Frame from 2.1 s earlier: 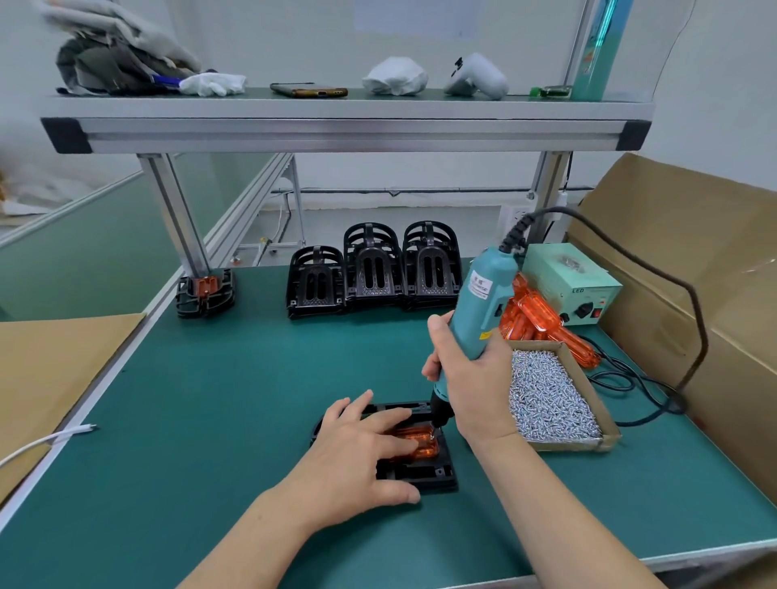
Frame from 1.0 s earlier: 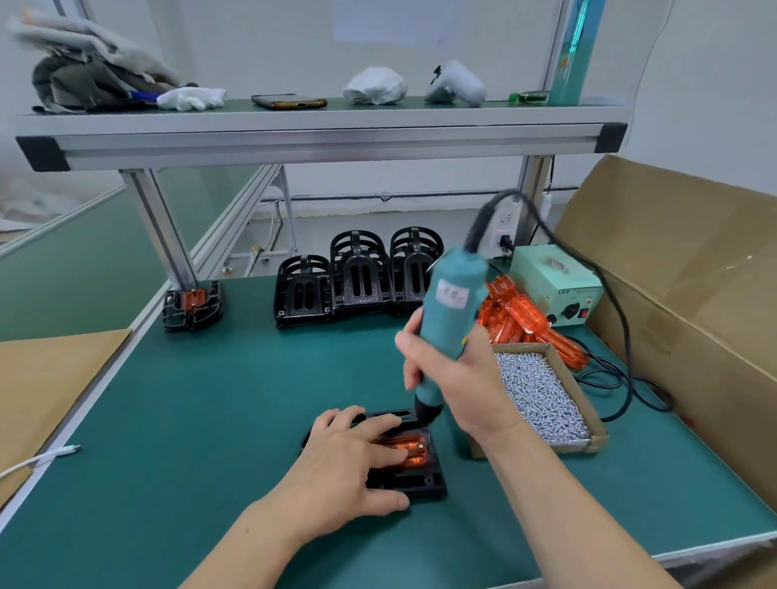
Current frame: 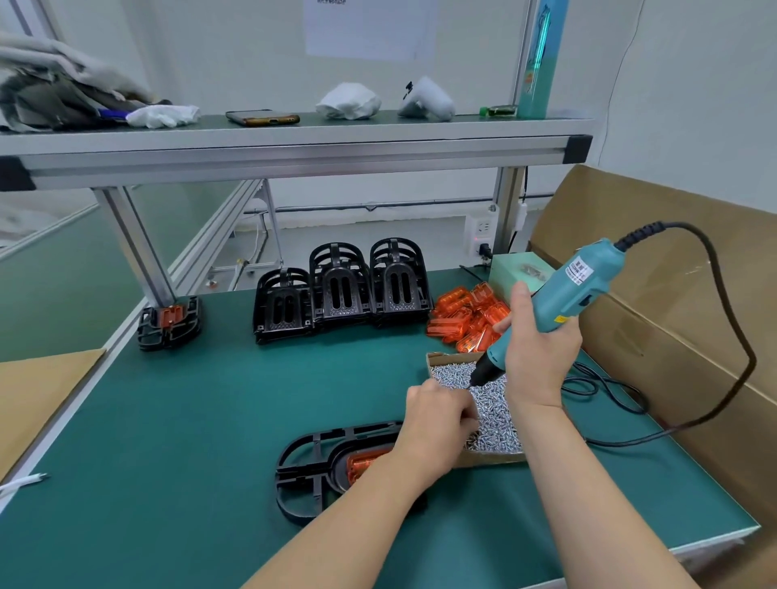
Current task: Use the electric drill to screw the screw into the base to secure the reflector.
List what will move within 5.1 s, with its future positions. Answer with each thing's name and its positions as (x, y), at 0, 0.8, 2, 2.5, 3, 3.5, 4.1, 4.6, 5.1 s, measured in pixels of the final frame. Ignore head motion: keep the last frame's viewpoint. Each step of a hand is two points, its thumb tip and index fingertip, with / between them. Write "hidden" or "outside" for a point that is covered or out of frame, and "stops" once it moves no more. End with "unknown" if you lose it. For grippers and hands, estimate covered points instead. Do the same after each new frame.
teal electric screwdriver: (549, 310) (525, 318) (488, 328) (386, 326) (338, 342) (312, 349) (310, 356) (326, 364) (361, 356)
black plastic base with orange reflector: (352, 471) (352, 471) (352, 471) (352, 471) (352, 471) (352, 471) (352, 471) (352, 471) (347, 445)
small silver screw: hidden (420, 413) (389, 426) (351, 452) hidden hidden hidden hidden hidden
left hand: (469, 412)/(475, 415) (418, 411)/(422, 384) (376, 434)/(385, 388) (337, 508)/(306, 413) (346, 519)/(303, 412) (347, 527)/(306, 412) (348, 518)/(317, 419) (347, 515)/(313, 418) (348, 488)/(310, 396)
right hand: (521, 282)/(529, 296) (499, 288)/(503, 305) (456, 303)/(464, 320) (350, 309)/(365, 326) (299, 339)/(325, 354) (275, 353)/(303, 364) (279, 369)/(307, 377) (285, 379)/(304, 387) (311, 376)/(321, 373)

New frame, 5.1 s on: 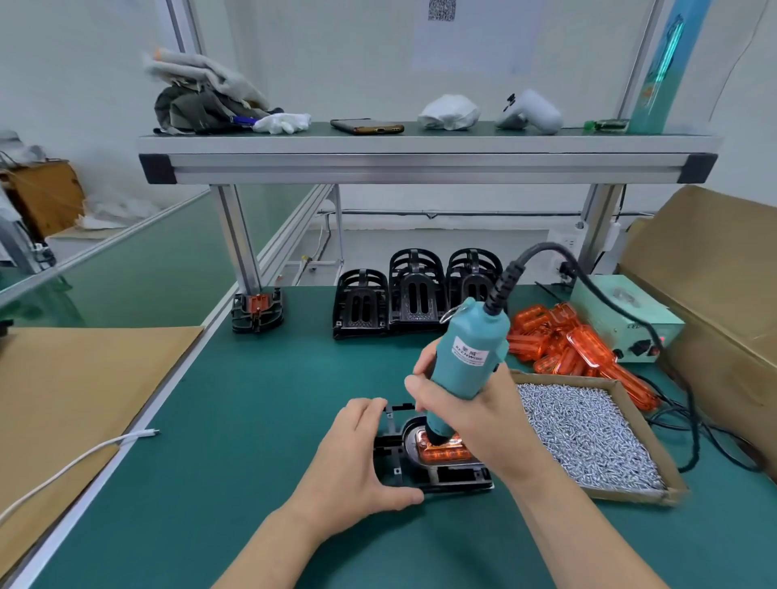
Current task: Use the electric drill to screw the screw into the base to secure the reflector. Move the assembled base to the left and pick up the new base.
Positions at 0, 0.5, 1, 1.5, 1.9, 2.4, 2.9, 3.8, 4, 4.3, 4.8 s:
teal electric screwdriver: (463, 364) (592, 374) hidden hidden hidden hidden (576, 379) (586, 390) (585, 392) (566, 390) (563, 398)
black plastic base with orange reflector: (419, 449) (281, 353) hidden hidden hidden hidden (256, 302) stops
black plastic base: (362, 300) (362, 300) (362, 300) (362, 300) (362, 300) (362, 300) (362, 300) (387, 349) (396, 414) (403, 434) (388, 458)
left hand: (425, 493)/(390, 396) (302, 373)/(231, 363) unknown
right hand: (411, 378)/(424, 376) (614, 338)/(584, 354) unknown

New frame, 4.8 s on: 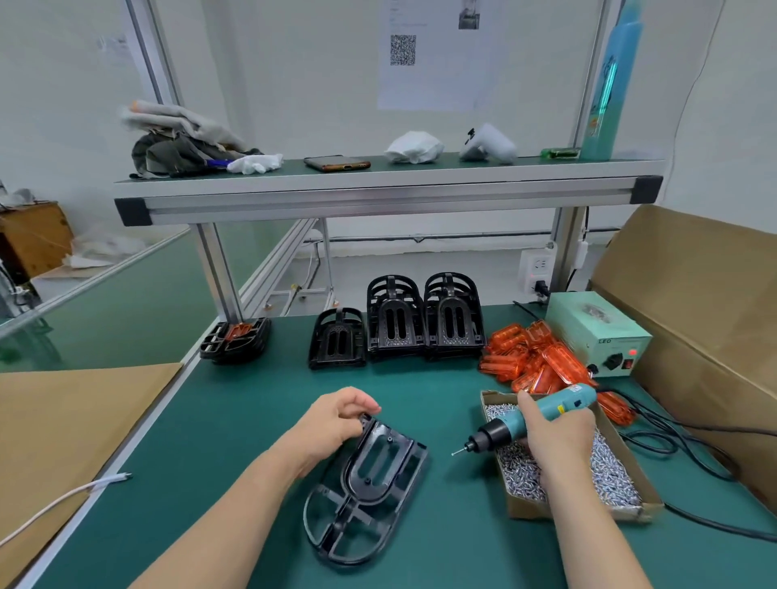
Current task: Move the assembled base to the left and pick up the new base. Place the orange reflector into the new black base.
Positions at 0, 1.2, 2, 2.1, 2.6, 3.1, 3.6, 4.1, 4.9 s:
black plastic base: (367, 489) (372, 507) (371, 515) stops
orange reflector: hidden hidden (439, 365) (420, 379) (392, 438) (391, 476) (395, 498) (396, 511) (400, 511)
left hand: (350, 434)/(374, 413) (406, 466)/(402, 437) (395, 461)/(403, 430) (387, 443)/(392, 408) (368, 453)/(376, 411) (371, 490)/(381, 454) (350, 500)/(364, 468) (373, 541)/(373, 469) (378, 556)/(373, 475)
right hand: (519, 391)/(556, 412) (560, 364)/(567, 352) (437, 389)/(443, 355) (419, 401)/(424, 368) (393, 455)/(389, 421) (386, 489)/(385, 452) (387, 510)/(391, 475) (387, 516)/(387, 481) (536, 405)/(556, 412)

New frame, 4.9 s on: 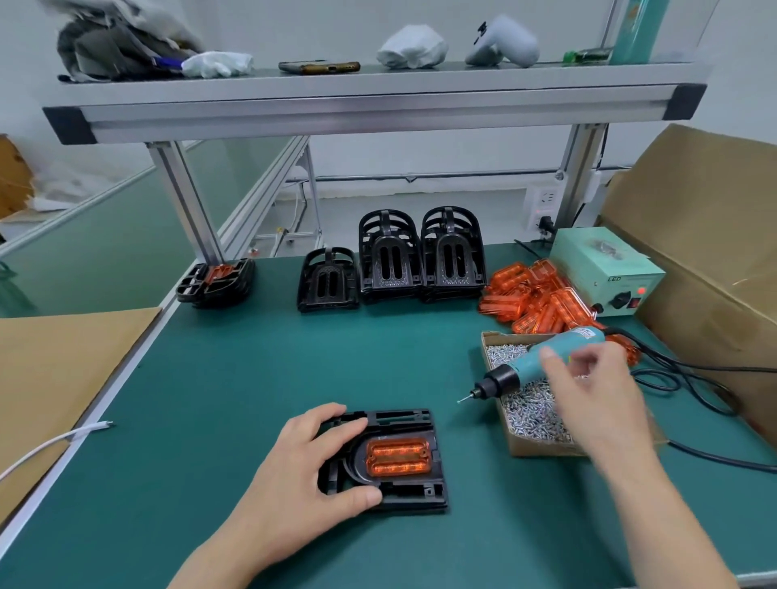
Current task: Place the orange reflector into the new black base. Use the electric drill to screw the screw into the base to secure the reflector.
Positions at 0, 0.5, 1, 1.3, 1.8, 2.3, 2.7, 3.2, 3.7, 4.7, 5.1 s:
teal electric screwdriver: (543, 359) (544, 359) (625, 343) (630, 341) (598, 306) (507, 268) (498, 267) (503, 274) (502, 285) (357, 318) (333, 326)
left hand: (379, 498)/(370, 419) (374, 426)/(371, 378) (543, 397)/(537, 377) (540, 393)/(540, 393) (462, 378)/(477, 361) (385, 415)/(392, 392) (389, 415)/(392, 395) (393, 410)/(387, 366) (393, 421)/(379, 348) (372, 519)/(331, 397) (373, 517)/(334, 397)
right hand: (545, 346)/(565, 353) (528, 341)/(590, 338) (638, 295)/(598, 310) (640, 292)/(602, 296) (587, 265)/(570, 268) (472, 238)/(483, 255) (458, 241)/(465, 267) (461, 251)/(470, 275) (460, 264)/(469, 284) (315, 328)/(336, 338) (293, 345)/(313, 349)

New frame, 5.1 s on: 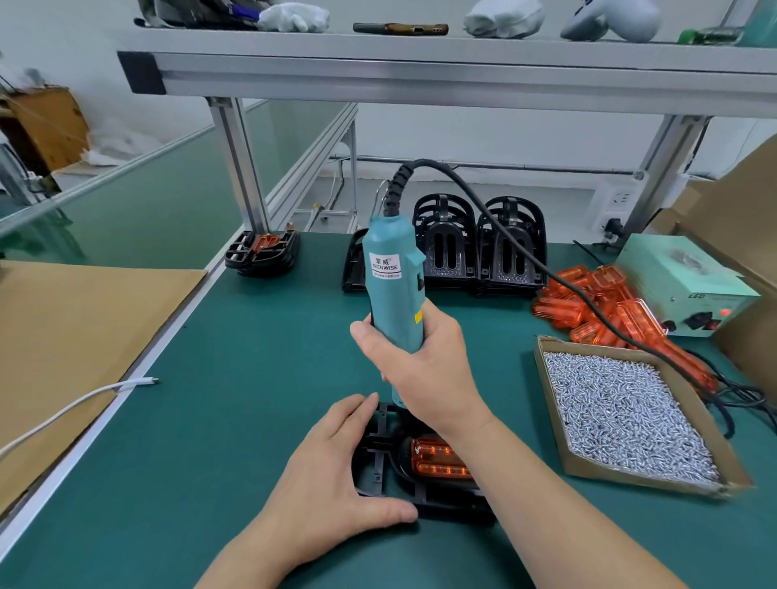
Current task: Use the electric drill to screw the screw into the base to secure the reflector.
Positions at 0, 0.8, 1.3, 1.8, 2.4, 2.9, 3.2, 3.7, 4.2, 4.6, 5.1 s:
teal electric screwdriver: (398, 312) (393, 322) (633, 297) (708, 368) (701, 384) (696, 378) (694, 345) (675, 325) (655, 335) (618, 350) (617, 345)
small silver screw: hidden hidden hidden hidden hidden (577, 402) (550, 404) (522, 393) (496, 390) (476, 394) (476, 398)
left hand: (418, 519)/(380, 384) (417, 517)/(384, 389) (425, 523)/(383, 374) (573, 388)/(580, 383) (599, 413)/(602, 417) (580, 410)/(577, 397) (552, 409)/(548, 395) (524, 408)/(518, 393) (492, 395)/(504, 370) (466, 396)/(474, 344) (465, 399)/(480, 343)
right hand: (354, 327)/(372, 334) (346, 343)/(358, 344) (580, 273)/(588, 284) (704, 324)/(683, 338) (713, 339)/(685, 349) (709, 331)/(679, 341) (714, 294)/(680, 310) (677, 277)/(650, 291) (652, 285)/(635, 304) (614, 303)/(600, 320) (605, 303)/(595, 318)

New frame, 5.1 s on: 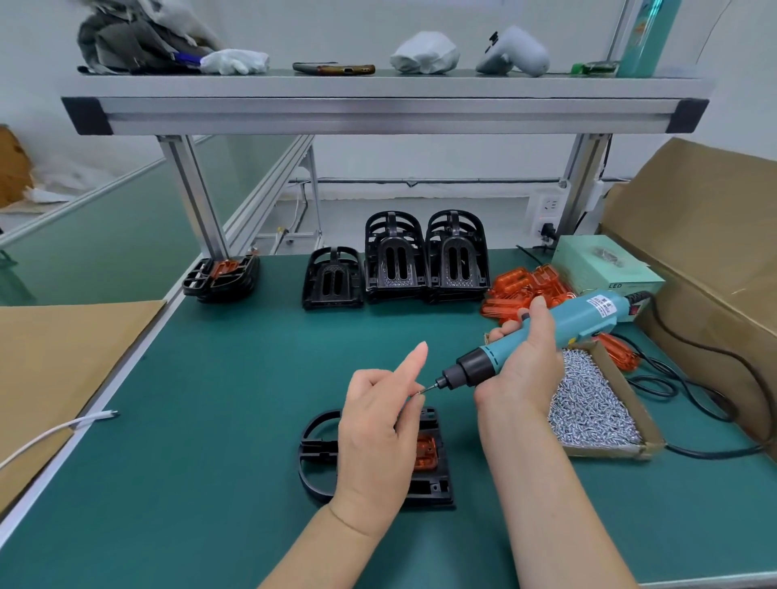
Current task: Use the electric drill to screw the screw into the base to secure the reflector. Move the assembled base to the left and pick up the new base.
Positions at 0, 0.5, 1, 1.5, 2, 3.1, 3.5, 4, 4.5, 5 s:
teal electric screwdriver: (541, 333) (548, 321) (484, 323) (450, 323) (449, 329) (529, 282) (578, 355) (580, 374) (576, 383) (576, 383)
black plastic base: (376, 458) (376, 458) (376, 458) (376, 458) (376, 458) (376, 458) (376, 458) (376, 458) (377, 456) (284, 334)
orange reflector: (418, 453) (418, 453) (418, 453) (418, 453) (418, 453) (418, 453) (418, 453) (418, 453) (402, 452) (291, 319)
small silver screw: (421, 391) (438, 420) hidden hidden hidden hidden hidden hidden hidden hidden
left hand: (414, 394)/(419, 341) (431, 452)/(403, 366) (418, 494)/(389, 390) (417, 495)/(388, 390) (418, 495)/(389, 390) (418, 496)/(388, 389) (418, 494)/(386, 388) (413, 502)/(384, 388) (382, 512)/(350, 381) (306, 360)/(235, 323)
right hand: (528, 297)/(523, 311) (523, 289)/(525, 306) (447, 306)/(456, 323) (414, 317)/(424, 330) (409, 326)/(422, 338) (501, 252)/(502, 268) (585, 332)/(567, 341) (568, 357)/(576, 358) (533, 380)/(518, 394) (391, 374)/(380, 366)

